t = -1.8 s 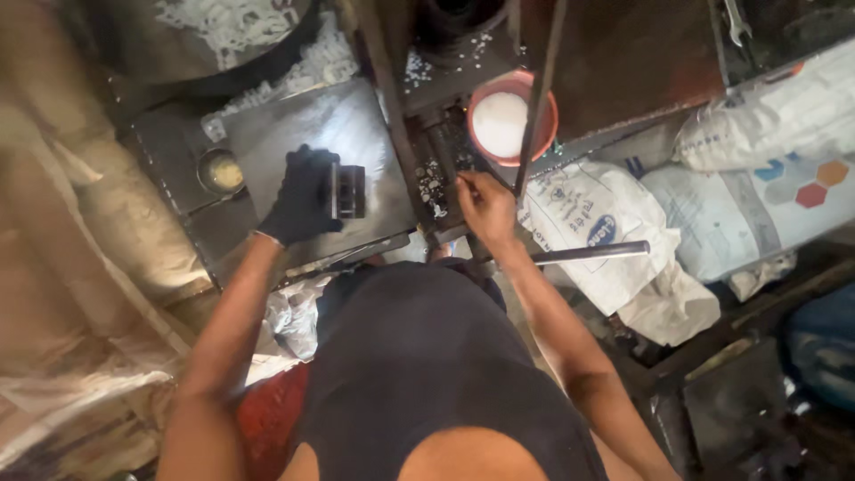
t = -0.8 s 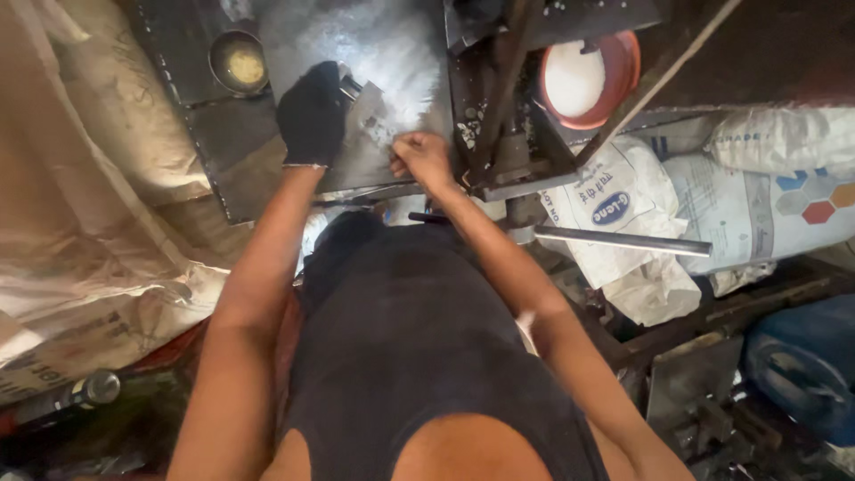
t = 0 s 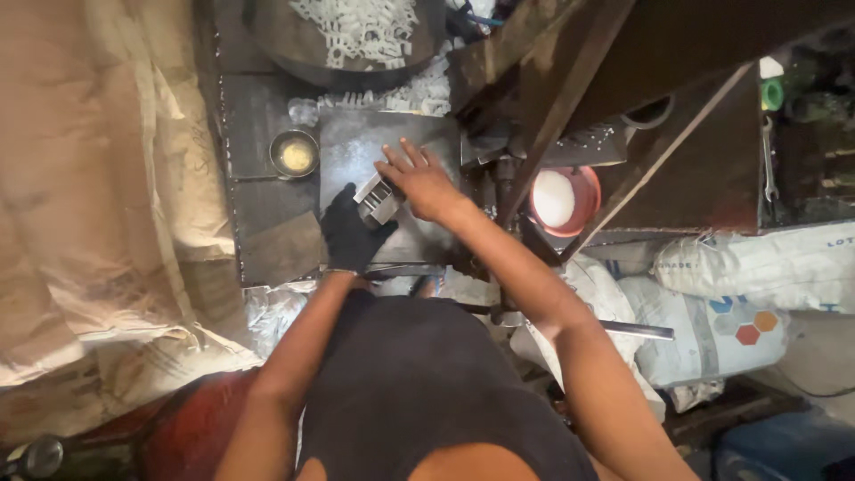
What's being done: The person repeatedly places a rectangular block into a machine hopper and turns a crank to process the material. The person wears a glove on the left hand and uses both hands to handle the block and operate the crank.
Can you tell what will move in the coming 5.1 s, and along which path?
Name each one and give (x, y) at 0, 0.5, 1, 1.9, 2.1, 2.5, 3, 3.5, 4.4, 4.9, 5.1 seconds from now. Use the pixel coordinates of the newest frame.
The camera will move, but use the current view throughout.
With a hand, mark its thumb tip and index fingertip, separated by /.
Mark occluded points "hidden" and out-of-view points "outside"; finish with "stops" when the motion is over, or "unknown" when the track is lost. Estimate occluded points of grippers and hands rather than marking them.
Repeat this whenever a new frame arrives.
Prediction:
rectangular metal mold block: (377, 199) (380, 203) (380, 204) (384, 204) (382, 199) (403, 189) (480, 145) (483, 142) (492, 146) (469, 160) (469, 160)
long steel crank handle: (512, 315) (512, 315) (512, 315) (512, 315) (512, 315) (512, 315) (512, 315) (512, 315) (512, 315) (524, 332) (501, 331)
left hand: (393, 228)/(353, 187) (380, 230)/(364, 232) (484, 173)/(479, 138) (354, 233)/(344, 218) (371, 207)/(358, 187) (410, 216)/(389, 178) (482, 164)/(466, 125) (491, 129)/(470, 123) (506, 152)/(500, 136) (412, 224)/(415, 218) (412, 251)/(414, 251)
right hand: (405, 189)/(382, 163) (409, 231)/(404, 211) (528, 243)/(531, 243) (402, 223)/(423, 196) (393, 208)/(410, 186) (485, 253)/(482, 243) (536, 236)/(541, 231) (534, 235)/(536, 231) (536, 232)/(539, 229) (560, 340)/(572, 333) (525, 297)/(535, 292)

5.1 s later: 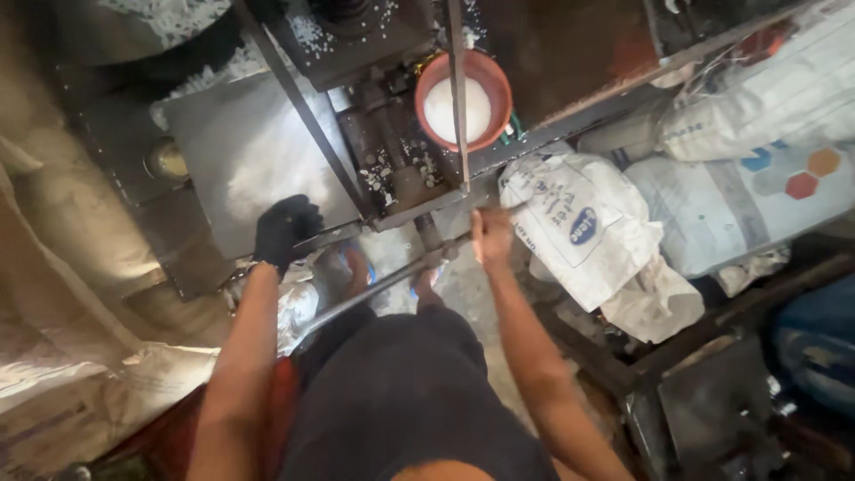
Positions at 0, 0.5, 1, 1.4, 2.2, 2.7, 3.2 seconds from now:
long steel crank handle: (434, 257) (441, 253) (431, 258) (452, 245) stops
left hand: (302, 204)/(307, 203) (358, 273)/(367, 261) (355, 288)/(353, 288) (380, 214)/(372, 182) (391, 157)/(401, 156) (392, 158)/(400, 155) (396, 163)/(404, 158)
right hand: (447, 214)/(458, 206) (417, 230)/(424, 233) (604, 168)/(581, 201) (593, 158)/(584, 172) outside outside outside

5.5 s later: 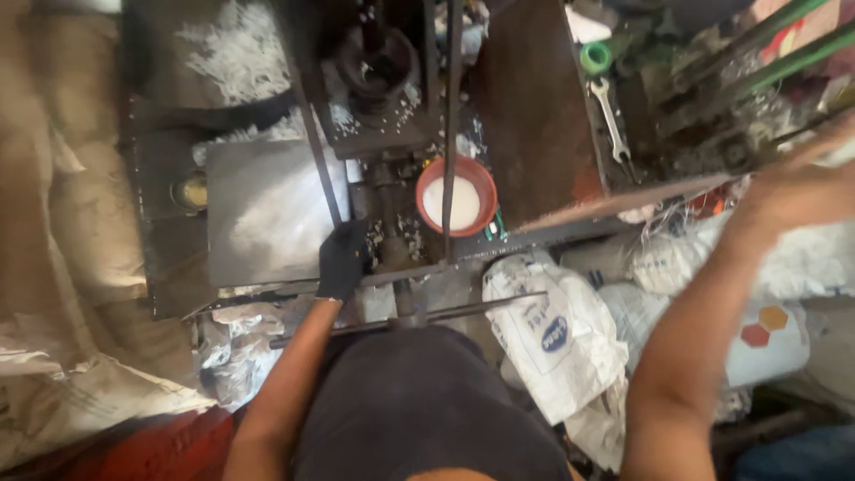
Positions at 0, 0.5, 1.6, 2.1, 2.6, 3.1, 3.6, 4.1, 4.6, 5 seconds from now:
long steel crank handle: (409, 321) (409, 321) (409, 321) (409, 321) (409, 321) (409, 321) (409, 321) (413, 321) (399, 302) (407, 305)
handful of white plastic granules: hidden (461, 181) (493, 133) (422, 35) hidden hidden hidden hidden hidden hidden
left hand: (361, 227)/(366, 224) (369, 225)/(369, 220) (359, 230)/(361, 223) (367, 228)/(371, 223) (370, 230)/(373, 222) (360, 233)/(365, 225) (352, 242)/(348, 233) (333, 346)/(323, 343) (326, 324)/(321, 327) (337, 316)/(334, 318)

